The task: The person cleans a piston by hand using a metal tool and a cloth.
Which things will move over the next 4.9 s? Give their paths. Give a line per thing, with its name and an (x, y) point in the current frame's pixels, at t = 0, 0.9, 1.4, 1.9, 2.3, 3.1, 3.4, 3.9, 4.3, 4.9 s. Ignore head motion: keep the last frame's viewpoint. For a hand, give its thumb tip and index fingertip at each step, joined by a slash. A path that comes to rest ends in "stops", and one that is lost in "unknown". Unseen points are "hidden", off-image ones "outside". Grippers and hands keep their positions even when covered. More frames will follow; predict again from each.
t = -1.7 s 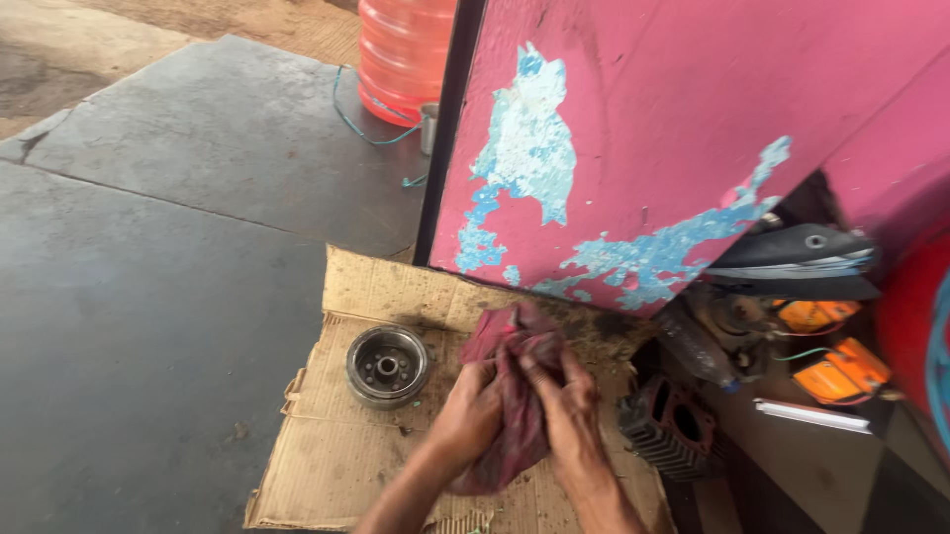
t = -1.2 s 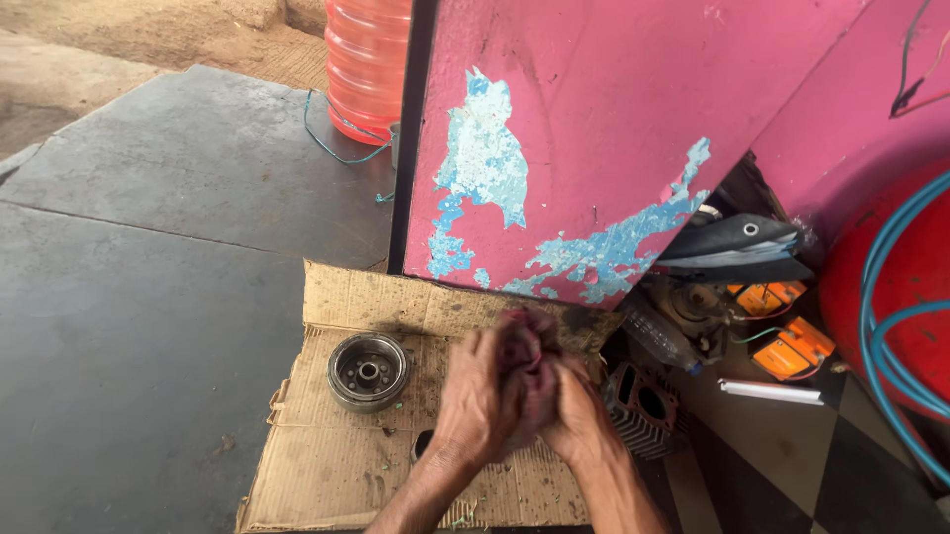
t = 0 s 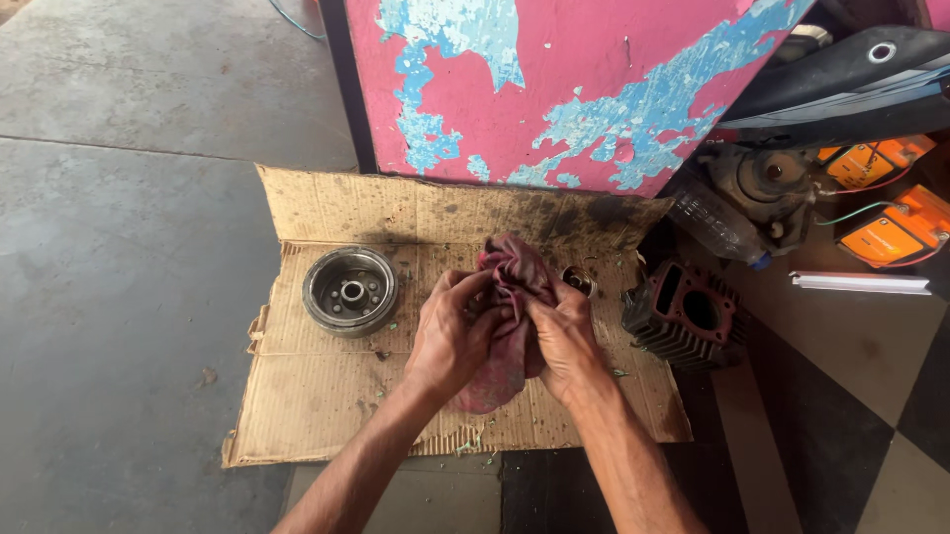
maroon cloth rag: (506, 319) (535, 333) (501, 323) (604, 425) (668, 425) stops
small metal piston pin: hidden hidden hidden (482, 274) (512, 340) (509, 278) (504, 283) (497, 276) stops
grooved metal piston with dark crown: (429, 374) (429, 374) (429, 374) (429, 374) (429, 374) (429, 374) (439, 366) (454, 351) (468, 353) (480, 354)
flat metal scraper blade: hidden hidden hidden (538, 342) (538, 342) (538, 342) (538, 342) (538, 342) (554, 330) (542, 343)
left hand: (507, 306)/(496, 270) (486, 289)/(503, 283) (483, 293)/(506, 301) (480, 263)/(492, 274) (530, 335)/(525, 328) (457, 407)/(412, 326) (447, 385)/(421, 353) (470, 379)/(449, 334) (483, 381)/(468, 329) (492, 376)/(476, 321)
right hand: (511, 284)/(510, 245) (586, 272)/(563, 262) (500, 285)/(505, 251) (595, 396)/(625, 346) (527, 369)/(520, 339) (495, 287)/(501, 273) (505, 308)/(514, 277) (639, 400)/(660, 373) (574, 357)/(586, 347) (558, 367)/(552, 338)

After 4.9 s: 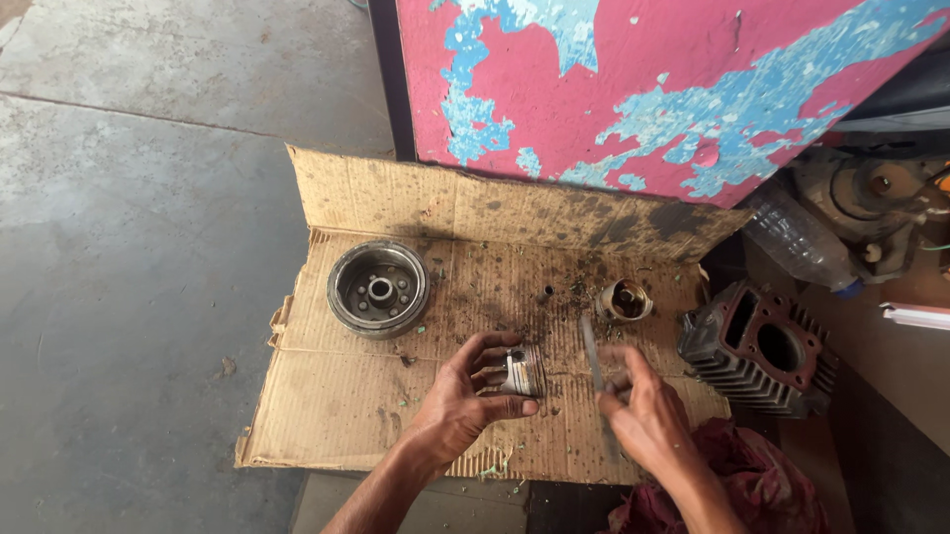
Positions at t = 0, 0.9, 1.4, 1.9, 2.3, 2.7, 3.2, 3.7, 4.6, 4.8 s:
grooved metal piston with dark crown: (518, 371) (550, 372) (554, 374) (553, 372) (552, 374) (552, 375) (556, 376) (559, 379) (547, 369) (547, 372)
flat metal scraper blade: (598, 378) (546, 326) stops
left hand: (536, 411)/(521, 343) (554, 411)/(546, 343) (559, 417)/(548, 341) (558, 414)/(546, 342) (555, 416)/(548, 341) (555, 415)/(547, 341) (556, 419)/(546, 341) (558, 425)/(552, 343) (548, 409)/(541, 347) (528, 371)/(535, 361)
right hand: (607, 398)/(603, 363) (565, 396)/(557, 354) (564, 403)/(556, 358) (566, 398)/(558, 354) (562, 404)/(559, 348) (562, 405)/(561, 349) (569, 405)/(561, 351) (575, 398)/(567, 351) (572, 403)/(564, 353) (567, 404)/(563, 352)

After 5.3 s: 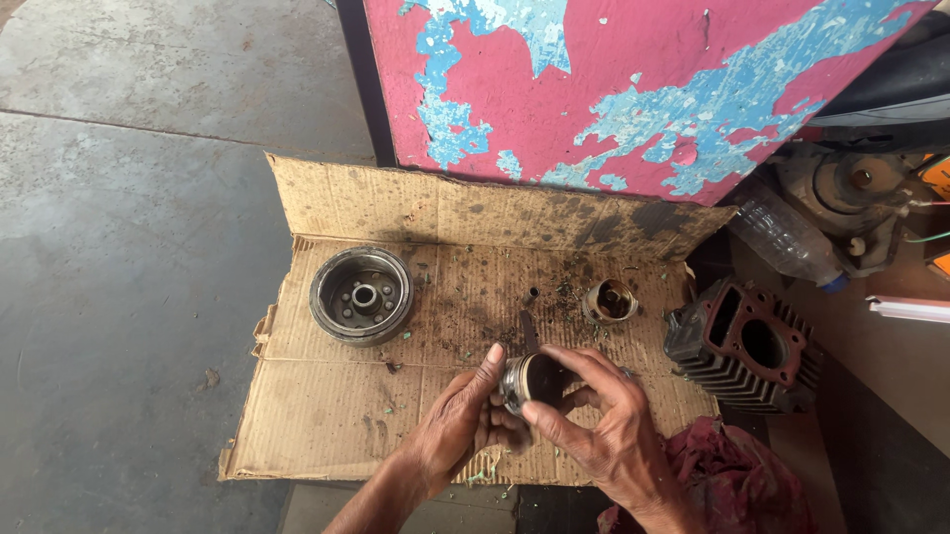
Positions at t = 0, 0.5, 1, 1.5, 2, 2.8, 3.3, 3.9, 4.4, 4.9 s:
grooved metal piston with dark crown: (530, 383) (523, 380) (536, 370) (523, 368) (528, 369) (536, 367) (537, 369) (488, 363) (485, 359) (473, 360)
flat metal scraper blade: (530, 332) (530, 332) (530, 332) (530, 332) (530, 332) (530, 332) (530, 332) (530, 332) (542, 364) (492, 360)
left hand: (491, 346)/(528, 396) (487, 347)/(525, 388) (500, 345)/(529, 360) (493, 340)/(527, 370) (497, 336)/(528, 383) (512, 345)/(526, 373) (515, 355)/(524, 356) (488, 363)/(471, 345) (494, 387)/(472, 331) (487, 383)/(469, 336)
right hand: (531, 409)/(545, 351) (514, 415)/(541, 356) (550, 387)/(551, 356) (542, 396)/(542, 350) (552, 405)/(550, 355) (553, 398)/(550, 351) (549, 413)/(550, 348) (551, 404)/(568, 378) (559, 401)/(558, 394) (523, 404)/(520, 380)

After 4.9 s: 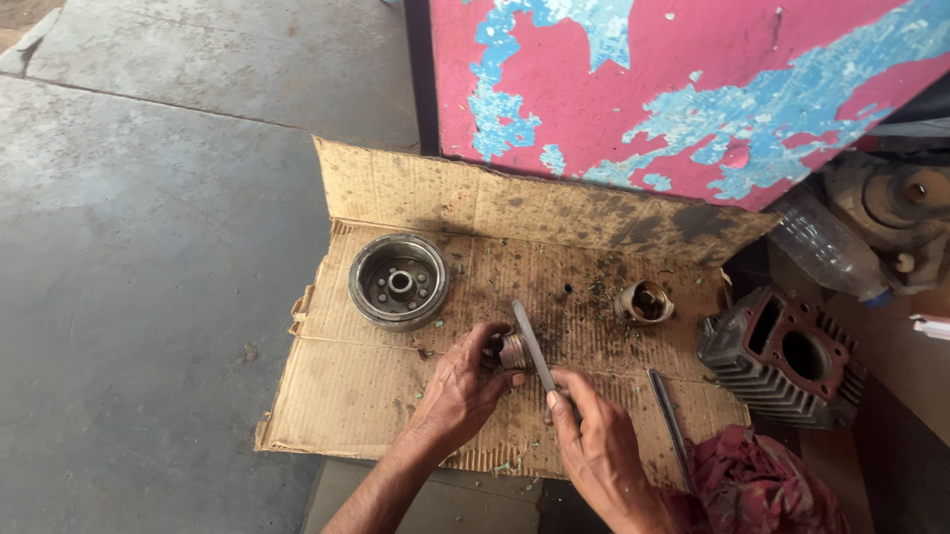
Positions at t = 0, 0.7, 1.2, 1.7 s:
right hand: (555, 398)/(551, 375) (536, 380)/(539, 367) (544, 398)/(546, 374) (537, 380)/(543, 367)

